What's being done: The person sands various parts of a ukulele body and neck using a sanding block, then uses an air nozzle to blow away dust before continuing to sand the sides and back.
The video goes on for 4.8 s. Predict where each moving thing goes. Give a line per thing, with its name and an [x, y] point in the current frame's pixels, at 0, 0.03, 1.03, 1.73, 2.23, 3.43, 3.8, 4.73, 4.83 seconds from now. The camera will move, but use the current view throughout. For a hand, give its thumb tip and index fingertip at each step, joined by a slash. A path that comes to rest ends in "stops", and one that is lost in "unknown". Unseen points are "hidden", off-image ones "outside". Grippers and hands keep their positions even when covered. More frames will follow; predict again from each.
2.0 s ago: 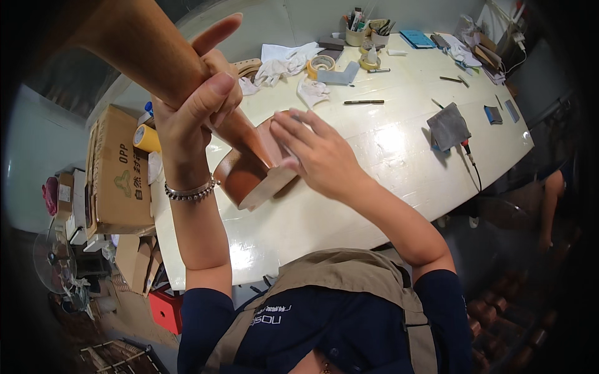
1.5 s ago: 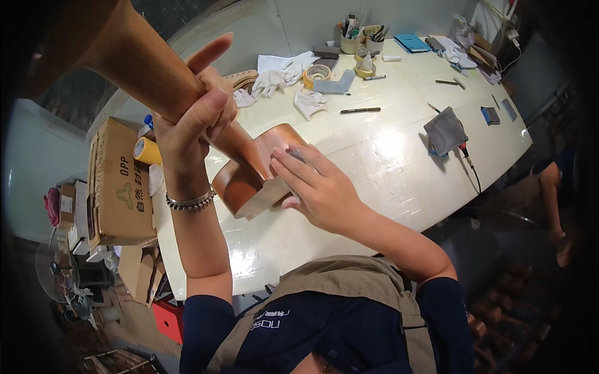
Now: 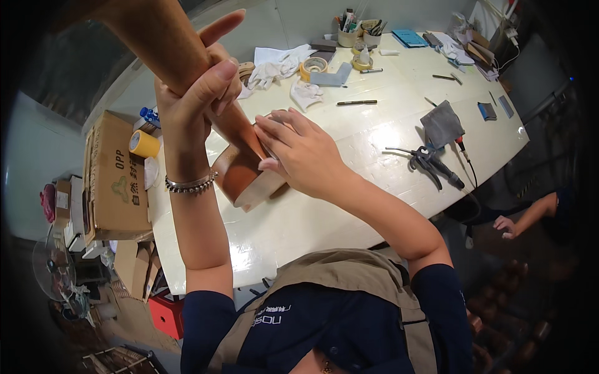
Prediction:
wooden ukulele: [247, 150] [252, 151] [248, 151] [278, 145] [271, 155] [228, 170] [216, 207] [253, 189] [261, 187]
small grey and yellow sanding block: [270, 122] [272, 124] hidden [357, 116] stops
black air blow gun: [431, 164] [431, 164] [431, 164] [427, 170] [422, 148] [412, 151] stops
blue-grey sanding pad: [323, 79] [323, 79] [323, 79] [323, 79] [323, 79] [323, 79] [327, 79] [311, 169] [324, 178]
left hand: [224, 68]/[229, 32] [226, 68]/[231, 33] [217, 69]/[221, 35] [243, 69]/[248, 30] [257, 75]/[263, 52] [149, 153]/[139, 135] [148, 203]/[146, 197] [183, 138]/[192, 135] [174, 121]/[188, 124]
right hand: [270, 176]/[262, 138] [272, 177]/[263, 140] [309, 175]/[302, 153] [429, 190]/[439, 174] [441, 160]/[444, 144] [397, 155]/[408, 135] [339, 89]/[348, 81] [305, 211]/[303, 178] [316, 213]/[317, 180]

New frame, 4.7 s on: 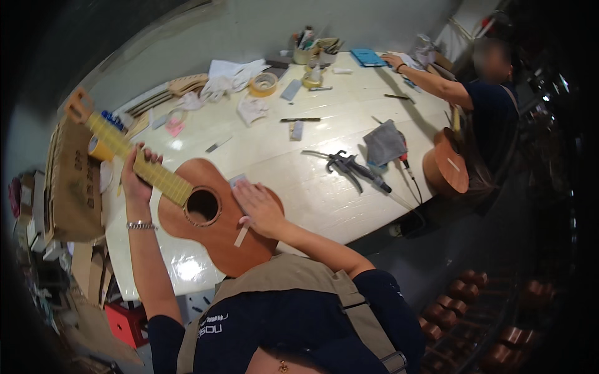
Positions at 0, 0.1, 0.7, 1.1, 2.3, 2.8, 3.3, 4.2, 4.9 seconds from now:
wooden ukulele: [192, 198] [198, 196] [205, 201] [210, 203] [197, 224] [199, 232] [202, 239] stops
blue-grey sanding pad: [240, 182] [247, 193] [201, 155] [197, 152] [257, 169] [208, 186] [275, 194] [286, 210] [281, 206]
left hand: [131, 146]/[140, 143] [123, 129]/[135, 133] [130, 114]/[146, 126] [127, 122]/[140, 135] [105, 239]/[109, 238] [110, 256]/[112, 255] [112, 268]/[118, 271] stops
right hand: [240, 221]/[238, 189] [251, 224]/[252, 192] [216, 204]/[203, 170] [207, 207]/[194, 171] [247, 190]/[249, 167] [221, 207]/[218, 179] [258, 223]/[259, 195] [268, 233]/[269, 207] [269, 227]/[272, 202]

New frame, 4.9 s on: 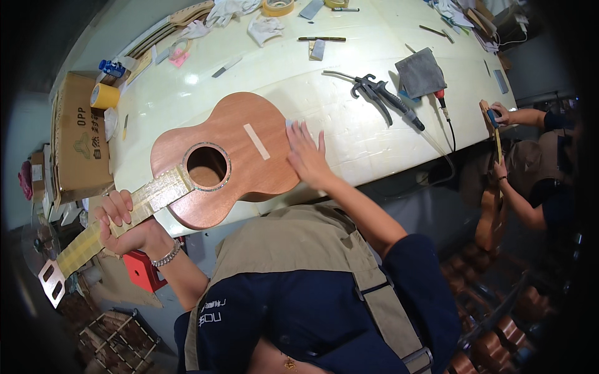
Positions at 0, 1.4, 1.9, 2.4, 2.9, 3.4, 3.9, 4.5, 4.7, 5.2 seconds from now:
wooden ukulele: [197, 173] [194, 164] [203, 150] [204, 154] [203, 155] [186, 142] [177, 128] [184, 110] [184, 105] [189, 105]
blue-grey sanding pad: [290, 127] [259, 170] [184, 193] [206, 195] [206, 191] [266, 80] [242, 77] [294, 85] [261, 70] [236, 53]
left hand: [100, 220]/[107, 221] [94, 193]/[103, 195] [91, 177]/[104, 177] [90, 187]/[104, 184] [91, 194]/[103, 192] [56, 191]/[81, 151] [60, 165]/[96, 128] [60, 194]/[84, 166] [62, 190]/[93, 157] [61, 193]/[87, 168]
right hand: [282, 155]/[287, 126] [270, 207]/[249, 184] [230, 206]/[196, 194] [235, 215]/[206, 197] [242, 229]/[219, 193] [286, 138]/[270, 97] [264, 157]/[246, 85] [278, 135]/[285, 74] [241, 146]/[263, 66] [220, 145]/[236, 58]

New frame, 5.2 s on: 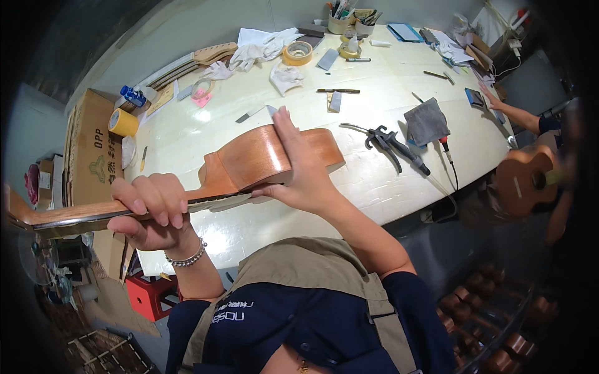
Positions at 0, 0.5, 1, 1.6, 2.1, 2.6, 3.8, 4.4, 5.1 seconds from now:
wooden ukulele: [243, 165] [228, 175] [208, 198] [230, 190] [223, 189] [223, 180] [208, 195] [235, 160] [236, 156]
blue-grey sanding pad: [273, 113] [289, 130] [283, 138] [300, 144] [226, 138] [215, 151] [297, 185] [262, 112] [274, 120]
left hand: [107, 229]/[137, 209] [100, 252]/[116, 237] [143, 229]/[146, 229] [186, 216]/[190, 210] [185, 214]/[191, 206] [182, 199]/[185, 193] [137, 210]/[142, 212] [183, 136]/[175, 128] [176, 141]/[173, 125]
right hand: [256, 196]/[274, 118] [284, 191]/[291, 134] [271, 197]/[285, 139] [315, 164]/[304, 147] [245, 196]/[232, 146] [225, 202]/[214, 164] [302, 161]/[279, 161] [264, 187]/[271, 117] [263, 191]/[276, 119]

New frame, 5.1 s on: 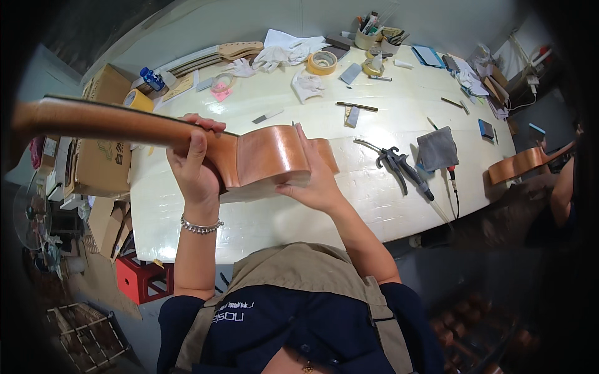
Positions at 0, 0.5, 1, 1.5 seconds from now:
wooden ukulele: [257, 159] [255, 163] [231, 172] [236, 168]
blue-grey sanding pad: [296, 128] [284, 118] [277, 140] [297, 131]
left hand: [200, 134]/[197, 117] [202, 138]/[194, 128] [150, 161]/[147, 152] [152, 163]/[150, 155]
right hand: [274, 196]/[298, 127] [262, 201]/[289, 123] [267, 195]/[290, 134] [277, 194]/[296, 135]

